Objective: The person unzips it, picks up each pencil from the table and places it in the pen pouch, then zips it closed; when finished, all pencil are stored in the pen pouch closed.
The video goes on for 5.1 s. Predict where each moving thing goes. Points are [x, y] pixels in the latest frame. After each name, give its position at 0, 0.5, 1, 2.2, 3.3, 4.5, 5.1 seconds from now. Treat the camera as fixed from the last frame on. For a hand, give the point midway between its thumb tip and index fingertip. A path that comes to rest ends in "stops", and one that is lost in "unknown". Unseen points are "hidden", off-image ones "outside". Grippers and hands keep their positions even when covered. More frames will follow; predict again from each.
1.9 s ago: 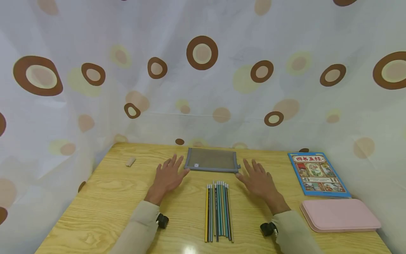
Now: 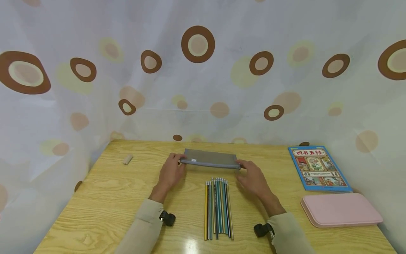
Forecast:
gray mesh pen pouch: [210, 159] [211, 161] [209, 164] [203, 162] [201, 163] [213, 166] [212, 165]
left hand: [192, 158] [191, 157] [188, 155] [235, 169] [232, 164] [195, 158] [181, 158]

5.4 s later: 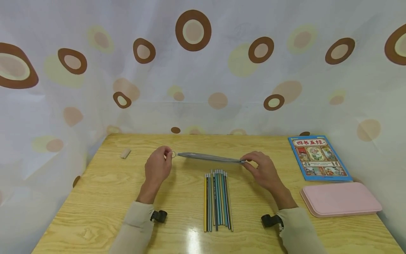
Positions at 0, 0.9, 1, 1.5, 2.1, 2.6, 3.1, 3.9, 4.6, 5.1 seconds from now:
gray mesh pen pouch: [211, 157] [214, 162] [214, 162] [214, 162] [214, 160] [215, 158] [211, 155] [206, 156] [192, 161] [191, 161]
left hand: [178, 152] [206, 166] [206, 166] [207, 168] [208, 169] [211, 166] [207, 166] [200, 162] [192, 164] [192, 163]
right hand: [245, 162] [244, 162] [244, 162] [243, 162] [243, 157] [239, 151] [236, 149] [228, 145] [223, 155] [232, 169]

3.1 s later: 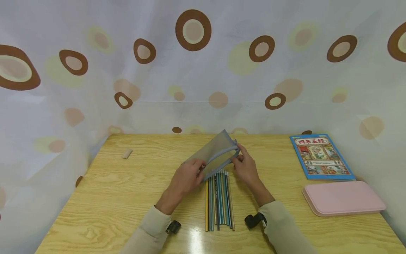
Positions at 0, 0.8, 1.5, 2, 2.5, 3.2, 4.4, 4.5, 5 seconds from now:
gray mesh pen pouch: [212, 155] [207, 156] [194, 161] [192, 160] [189, 160] stops
pale yellow pencil: [231, 200] [231, 200] [231, 200] [231, 200] [231, 200] [231, 201] [239, 192] [239, 192] [236, 184]
left hand: [208, 166] [201, 162] [194, 164] stops
right hand: [237, 149] [230, 145] [225, 154] [233, 168] [235, 180] [233, 186] [241, 190] [240, 185] [237, 170]

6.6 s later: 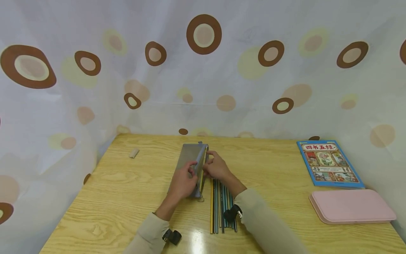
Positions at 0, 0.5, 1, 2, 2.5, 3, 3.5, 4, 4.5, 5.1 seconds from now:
dark blue pencil: [234, 204] [234, 204] [234, 204] [234, 204] [234, 204] [238, 203] [242, 198] [237, 187] [223, 178] [204, 171]
right hand: [210, 157] [207, 159] [216, 163] [236, 183] [237, 185] [240, 187] [242, 188] [238, 173] [226, 163] [208, 158]

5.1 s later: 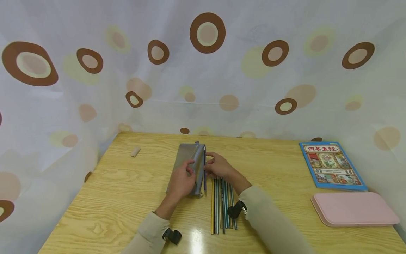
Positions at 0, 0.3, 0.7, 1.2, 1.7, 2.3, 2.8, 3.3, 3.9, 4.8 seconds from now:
teal pencil: [233, 202] [233, 202] [233, 202] [233, 202] [233, 202] [233, 202] [233, 202] [233, 202] [238, 200] [240, 191]
right hand: [209, 158] [207, 158] [209, 156] [204, 159] [208, 162] [226, 173] [235, 183] [235, 186] [239, 189] [240, 181]

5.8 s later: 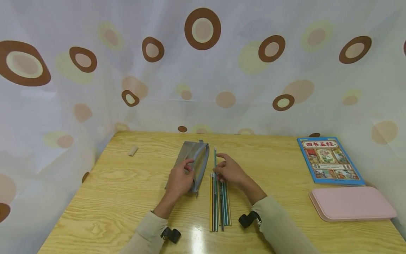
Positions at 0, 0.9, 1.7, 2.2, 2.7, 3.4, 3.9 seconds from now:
teal pencil: [216, 173] [199, 173] hidden hidden hidden hidden hidden
yellow pencil: [228, 200] [228, 200] [228, 200] [228, 200] [228, 200] [234, 199] [237, 197]
right hand: [219, 159] [206, 155] [208, 159] [221, 167] [229, 176] [234, 180] [236, 180]

